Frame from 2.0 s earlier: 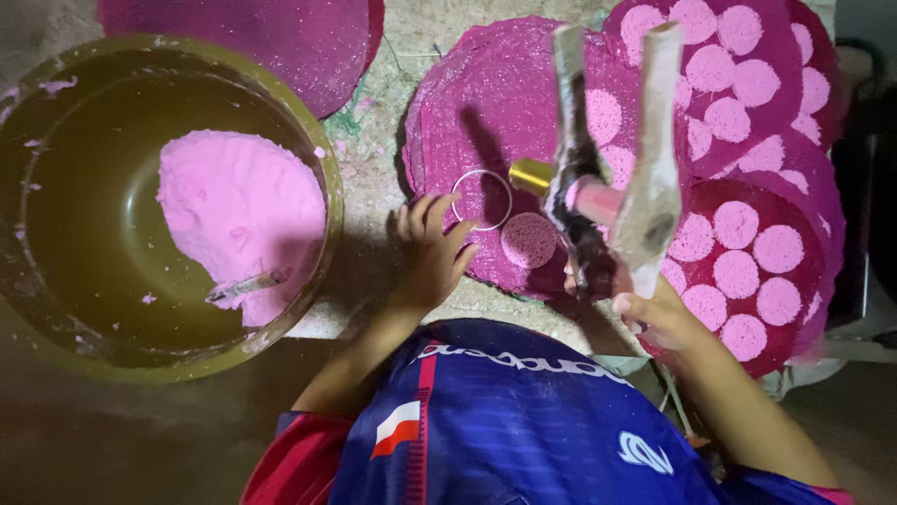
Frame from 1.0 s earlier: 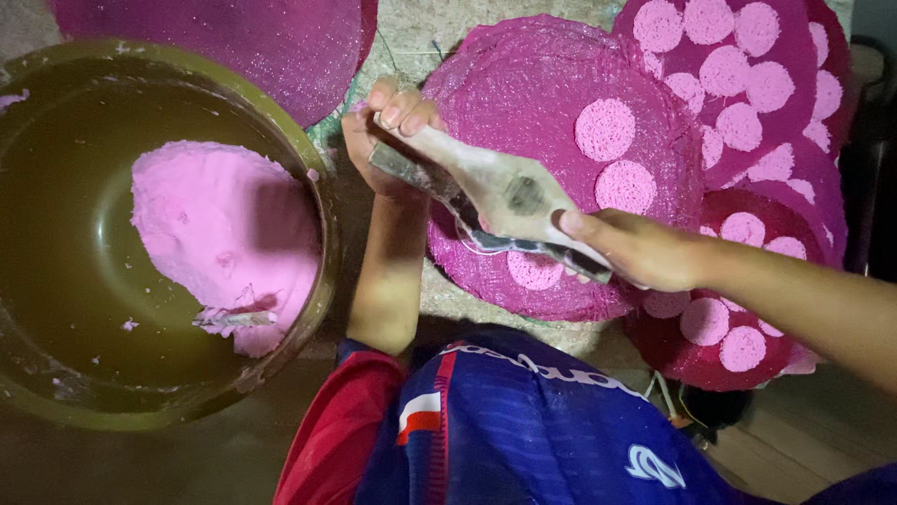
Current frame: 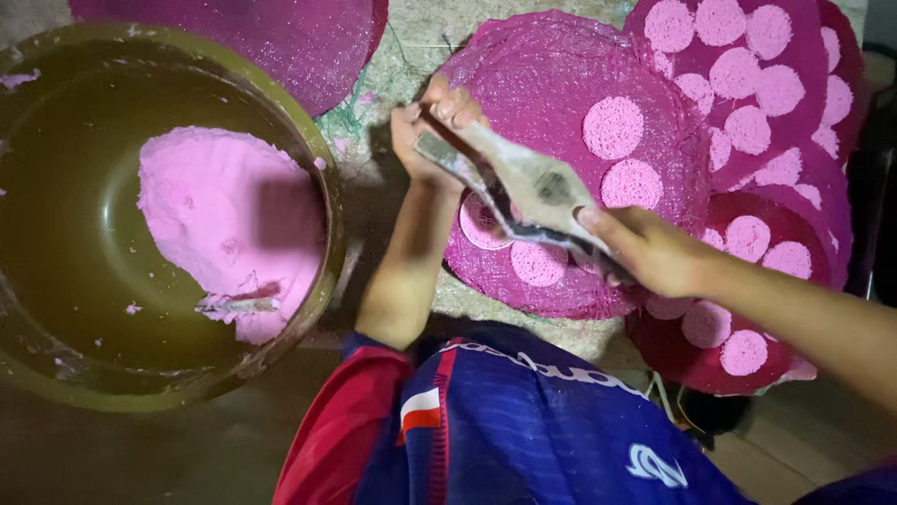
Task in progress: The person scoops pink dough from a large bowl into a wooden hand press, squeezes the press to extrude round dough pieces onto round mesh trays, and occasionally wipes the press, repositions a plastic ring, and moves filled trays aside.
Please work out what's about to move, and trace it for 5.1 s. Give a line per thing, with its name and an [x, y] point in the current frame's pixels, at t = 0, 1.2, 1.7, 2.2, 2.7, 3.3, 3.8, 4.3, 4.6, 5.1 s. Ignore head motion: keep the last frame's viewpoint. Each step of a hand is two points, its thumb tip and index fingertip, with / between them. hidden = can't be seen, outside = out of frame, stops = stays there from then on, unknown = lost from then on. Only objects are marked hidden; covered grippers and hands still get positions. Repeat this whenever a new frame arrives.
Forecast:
wooden hand press with brass nozzle: [530, 199] [747, 242] [759, 284] [600, 190] [586, 180] [577, 178] [583, 157] [692, 186] [752, 239] [494, 347]
white plastic ring: [489, 220] [494, 207] [551, 193] [555, 200] [555, 200] [555, 200] [555, 200] [554, 202] [532, 169] [477, 139]
left hand: [412, 99]/[429, 96] [491, 238]/[480, 141] [551, 209]/[550, 132] [471, 63]/[514, 97] [462, 78]/[494, 108] [463, 73]/[492, 102] [462, 50]/[494, 78] [550, 237]/[551, 154] [529, 207]/[515, 121] [515, 344]/[536, 317]
right hand: [585, 211]/[591, 261] [785, 322]/[701, 255] [798, 365]/[706, 297] [655, 212]/[651, 274] [631, 204]/[650, 239] [625, 196]/[633, 237] [623, 179]/[629, 185] [732, 273]/[666, 243] [763, 308]/[695, 284] [569, 391]/[591, 337]

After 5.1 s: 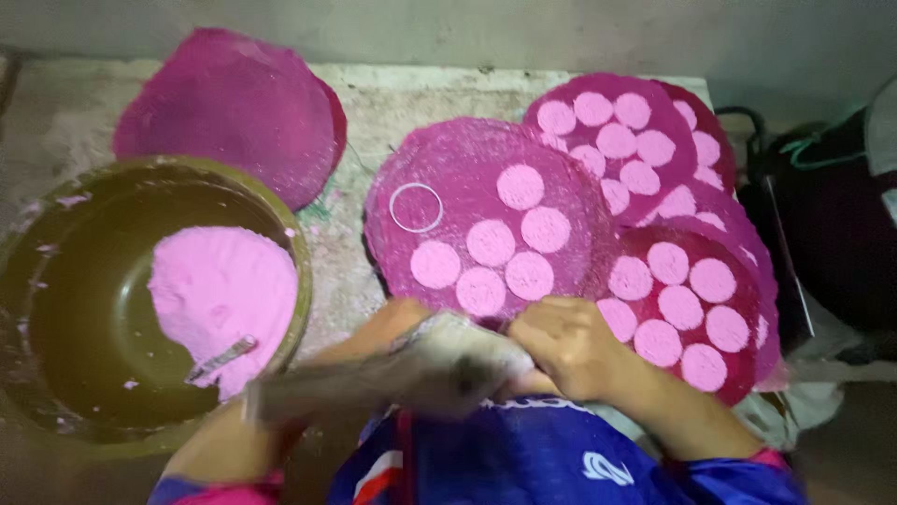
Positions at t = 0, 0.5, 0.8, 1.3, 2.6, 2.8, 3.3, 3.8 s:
wooden hand press with brass nozzle: [442, 365] [369, 498] [193, 453] [110, 384] [174, 346] [159, 348] [201, 323] [181, 327]
narrow dough spatula: [221, 361] [221, 361] [221, 361] [237, 356] [195, 293] [156, 316] [160, 321] [101, 355]
left hand: [463, 363]/[476, 334] [342, 483]/[349, 472] [211, 465]/[220, 446] [157, 397]/[136, 380] [216, 336]/[157, 303] [211, 328]/[185, 306] [213, 343]/[177, 304] [202, 348]/[174, 316]
right hand: [512, 394]/[522, 343] [425, 481]/[440, 432] [340, 378]/[334, 339] [279, 332]/[274, 298] [243, 292]/[223, 279] [192, 322]/[183, 304] [182, 308]/[216, 289] [189, 330]/[151, 313]

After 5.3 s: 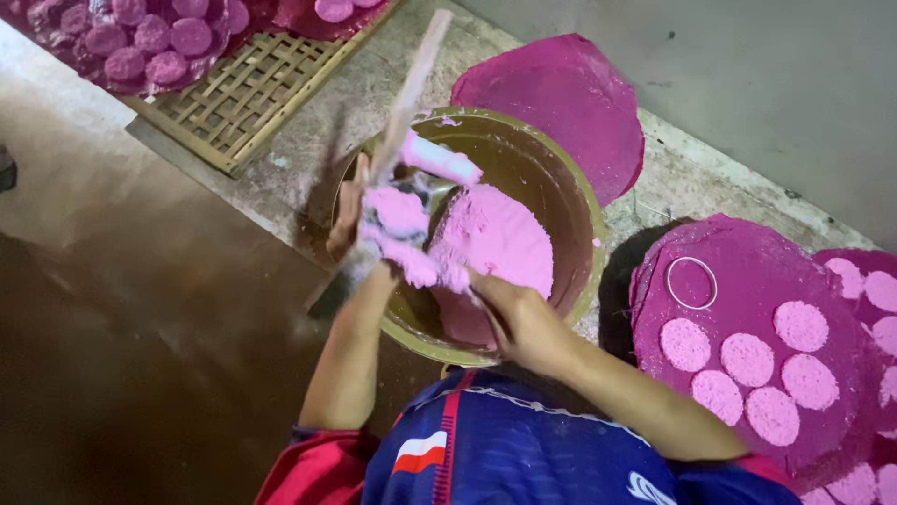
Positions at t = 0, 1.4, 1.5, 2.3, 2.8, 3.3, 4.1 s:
wooden hand press with brass nozzle: [392, 203] [643, 408] [661, 436] [874, 445] [857, 399] [852, 418] [702, 328]
white plastic ring: [691, 283] [691, 283] [691, 283] [691, 283] [691, 283] [674, 344] [667, 348]
round magenta mesh tray: [750, 348] [750, 348] [750, 348] [707, 335] [764, 331] [777, 326] [777, 326]
narrow dough spatula: [451, 278] [504, 296] stops
left hand: [412, 206]/[374, 170] [615, 405]/[637, 381] [629, 451]/[656, 433] [607, 255]/[611, 248] [619, 364]/[609, 296] [637, 383]/[644, 302] [619, 223]/[634, 236]
right hand: [480, 301]/[466, 271] outside/[769, 503] outside/[747, 503] outside/[789, 449] [812, 478]/[783, 414] [809, 496]/[777, 433] [755, 373]/[731, 428]

